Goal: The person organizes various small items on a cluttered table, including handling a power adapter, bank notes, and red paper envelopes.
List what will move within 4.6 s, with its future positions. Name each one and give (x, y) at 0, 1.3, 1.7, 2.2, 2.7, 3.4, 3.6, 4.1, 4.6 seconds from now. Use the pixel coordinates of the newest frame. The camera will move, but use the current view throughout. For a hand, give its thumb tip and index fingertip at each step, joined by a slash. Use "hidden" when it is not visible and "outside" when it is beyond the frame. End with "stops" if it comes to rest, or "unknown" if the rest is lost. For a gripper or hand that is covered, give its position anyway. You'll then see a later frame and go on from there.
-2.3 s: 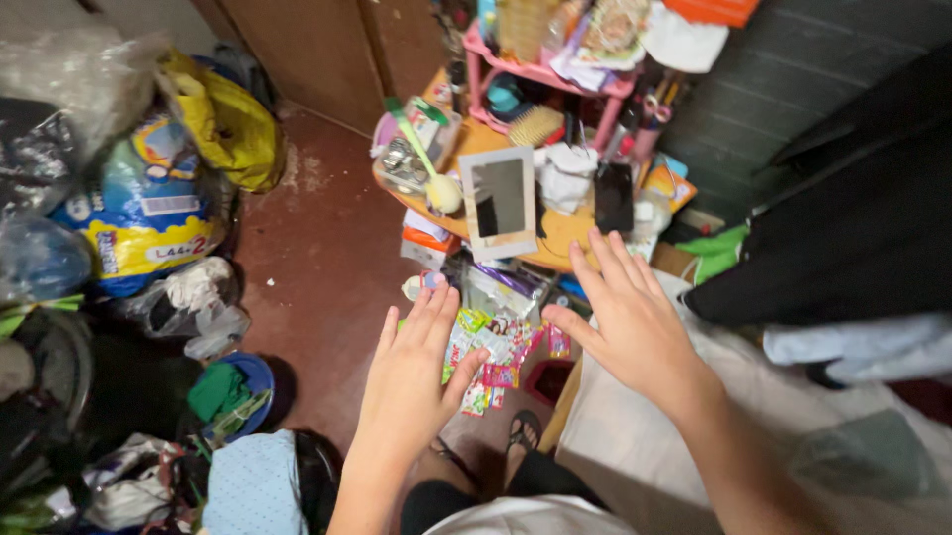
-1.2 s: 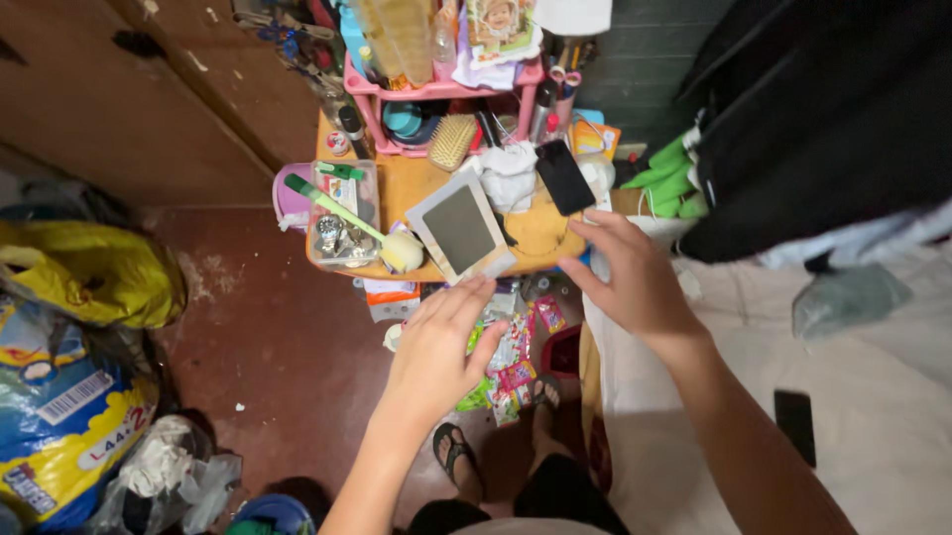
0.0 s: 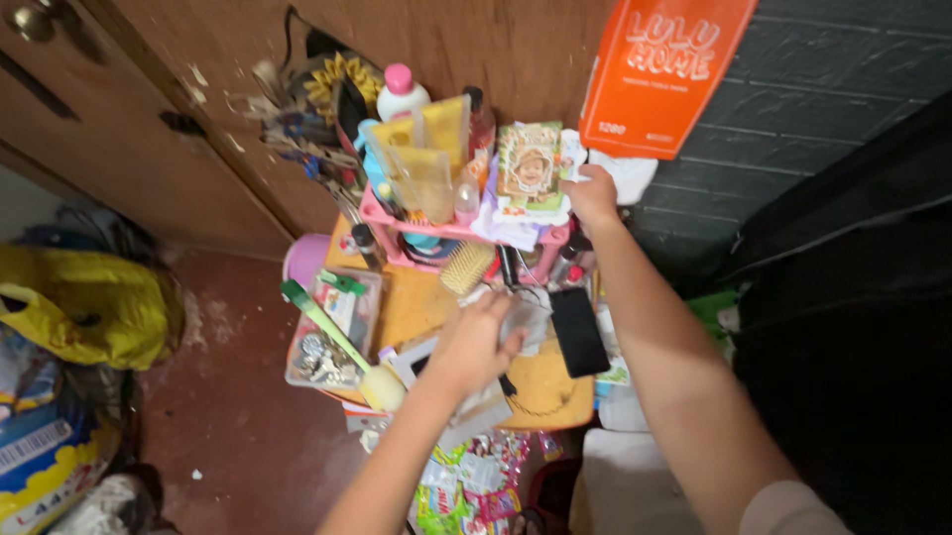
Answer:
stack of baby photo cards: (531, 165) (565, 359) outside outside outside outside stops
black smartphone: outside outside outside outside outside outside outside (832, 522) outside
large white charger with cable: hidden hidden hidden (740, 478) (740, 478) (740, 478) (740, 478) (740, 478) (719, 457)
left hand: (520, 334)/(516, 298) (514, 331)/(506, 304) outside/(650, 518) outside outside outside outside outside outside
right hand: (562, 184)/(577, 170) (568, 352)/(561, 329) outside outside outside outside outside outside (704, 481)/(736, 454)

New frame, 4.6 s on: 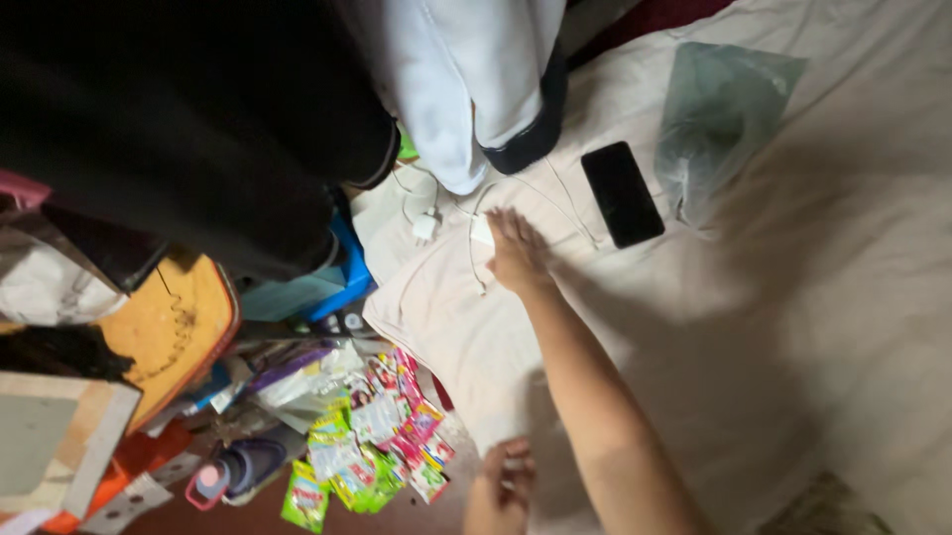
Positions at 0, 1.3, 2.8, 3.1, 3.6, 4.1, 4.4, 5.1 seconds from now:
large white charger with cable: (483, 232) outside hidden hidden outside outside outside outside
right hand: (487, 266)/(491, 215) (443, 525)/(487, 452) unknown

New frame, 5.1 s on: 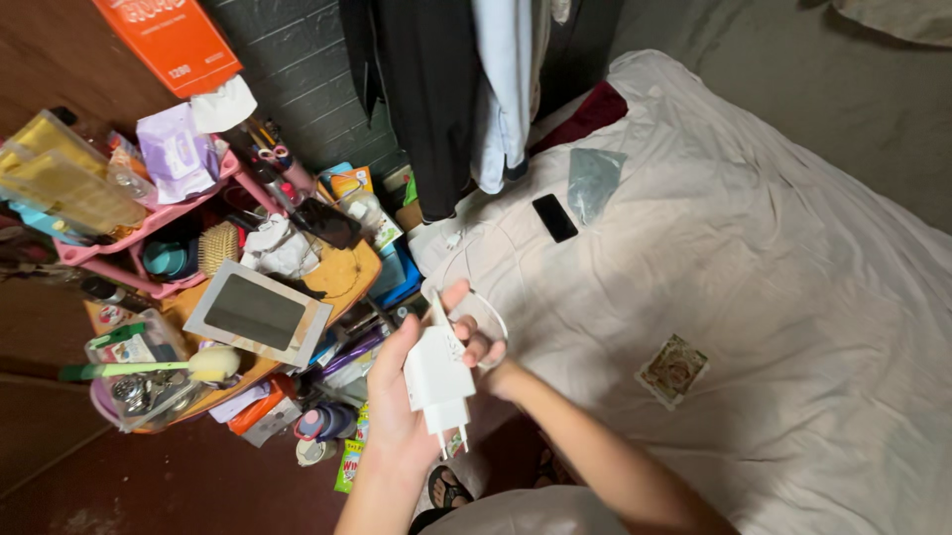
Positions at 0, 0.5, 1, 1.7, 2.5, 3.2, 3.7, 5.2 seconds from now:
large white charger with cable: (439, 374) (427, 347) (459, 410) (391, 302) (452, 431) (458, 405) (414, 389) (547, 256)
left hand: (411, 315)/(466, 288) (407, 303)/(413, 254) (490, 395)/(511, 367) (424, 301)/(380, 244) (486, 449)/(502, 419) (472, 366)/(502, 355) (415, 350)/(428, 330) (528, 275)/(515, 269)
right hand: (450, 343)/(432, 348) (473, 370)/(462, 372) (506, 350)/(500, 338) (454, 360)/(446, 366) (522, 413)/(500, 405) (502, 351)/(512, 284) (459, 363)/(451, 359) (560, 250)/(562, 243)

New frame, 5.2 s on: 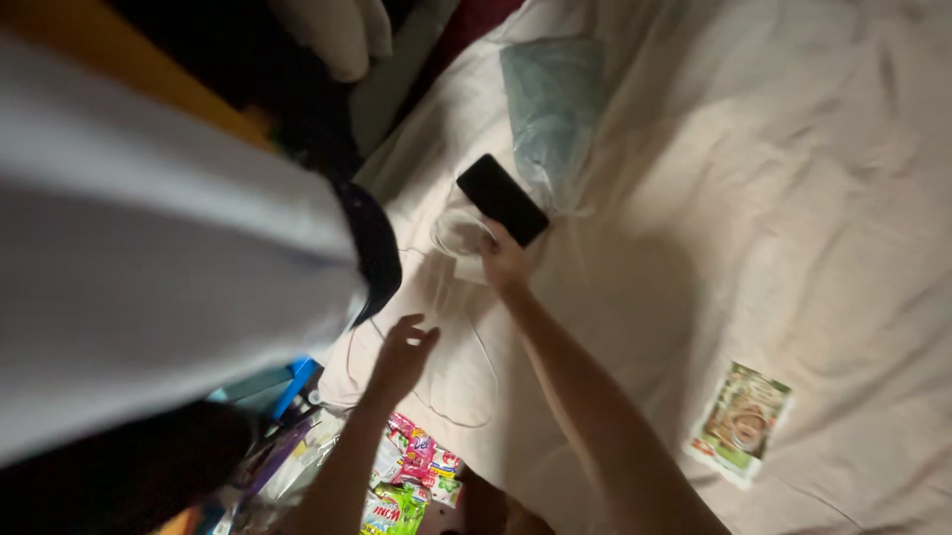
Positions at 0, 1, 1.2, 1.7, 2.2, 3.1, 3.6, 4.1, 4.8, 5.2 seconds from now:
large white charger with cable: (470, 253) (500, 213) (492, 214) (490, 209) (491, 220) (506, 207) (508, 213) outside stops
small white charger with cable: hidden (358, 288) (382, 292) (401, 298) (401, 298) (401, 298) (401, 298) (398, 319) (377, 455) outside
left hand: (437, 334)/(421, 318) (373, 296)/(344, 278) (390, 301)/(377, 298) (444, 275)/(427, 248) (447, 232)/(451, 228) (441, 196)/(440, 191) (416, 254)/(406, 238) (408, 328)/(391, 299) (411, 428)/(398, 408) outside
right hand: (486, 236)/(487, 220) (466, 227)/(477, 191) (464, 238)/(475, 201) (477, 253)/(471, 215) (481, 227)/(465, 223) (483, 244)/(488, 225) (489, 249)/(509, 238) (460, 402)/(465, 381) (559, 435)/(557, 419) outside

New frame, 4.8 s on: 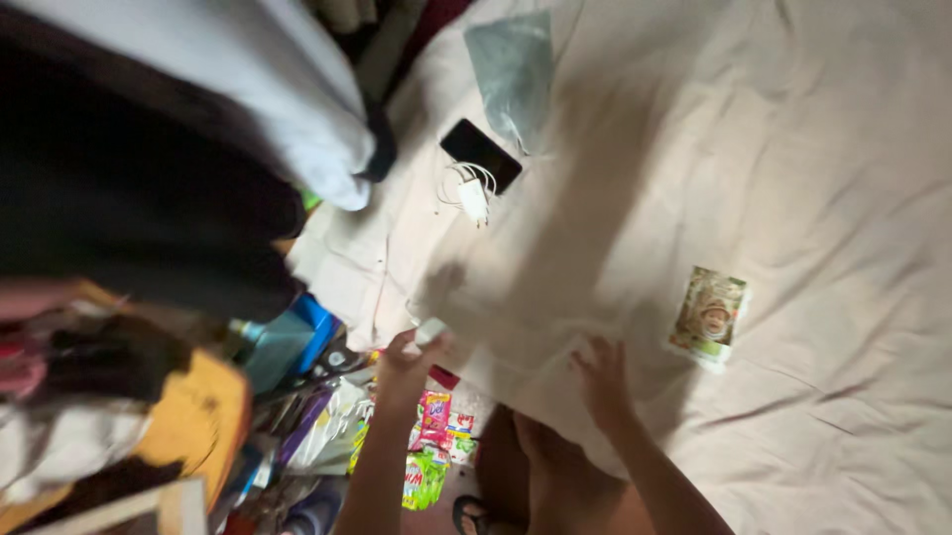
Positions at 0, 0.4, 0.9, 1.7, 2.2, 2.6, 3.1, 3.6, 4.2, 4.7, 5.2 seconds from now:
small white charger with cable: (428, 333) outside outside hidden hidden outside outside outside outside outside outside
left hand: (446, 342)/(429, 334) outside outside outside unknown
right hand: (579, 368)/(574, 354) (416, 483)/(447, 413) outside outside outside outside outside outside outside outside outside

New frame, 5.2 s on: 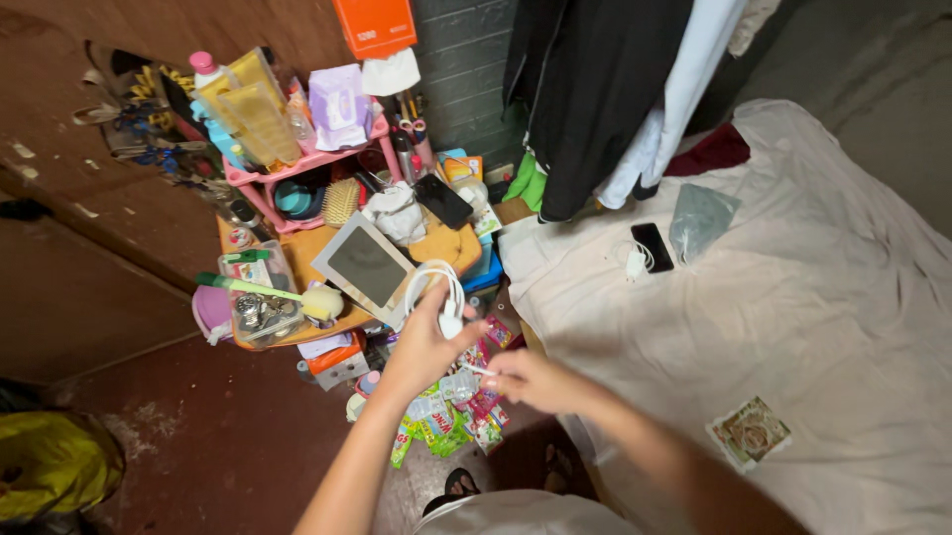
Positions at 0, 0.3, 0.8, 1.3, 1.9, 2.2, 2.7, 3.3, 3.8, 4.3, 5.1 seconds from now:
small white charger with cable: (449, 321) (472, 388) (457, 323) (549, 316) (612, 284) (612, 291) stops
black smartphone in dark case: (443, 201) (443, 201) (443, 201) (443, 201) (443, 201) (443, 201) (443, 201) (443, 201) (446, 225) (503, 254) (700, 327)
left hand: (484, 328)/(467, 292) (490, 373)/(511, 354) (472, 302)/(477, 277) (575, 333)/(580, 315) (620, 311)/(616, 285) (618, 305)/(621, 281) (614, 317)/(610, 283) (513, 325)/(503, 302) (448, 285)/(438, 275) (475, 304)/(473, 292) (552, 345)/(551, 333)
right hand: (485, 382)/(489, 390) (514, 337)/(512, 332) (484, 372)/(472, 380) (567, 336)/(560, 330) (636, 370)/(637, 372) (638, 390)/(638, 395) (633, 341)/(628, 342) (537, 268)/(533, 269) (464, 242)/(467, 239) (525, 284)/(519, 288) (678, 350)/(671, 353)

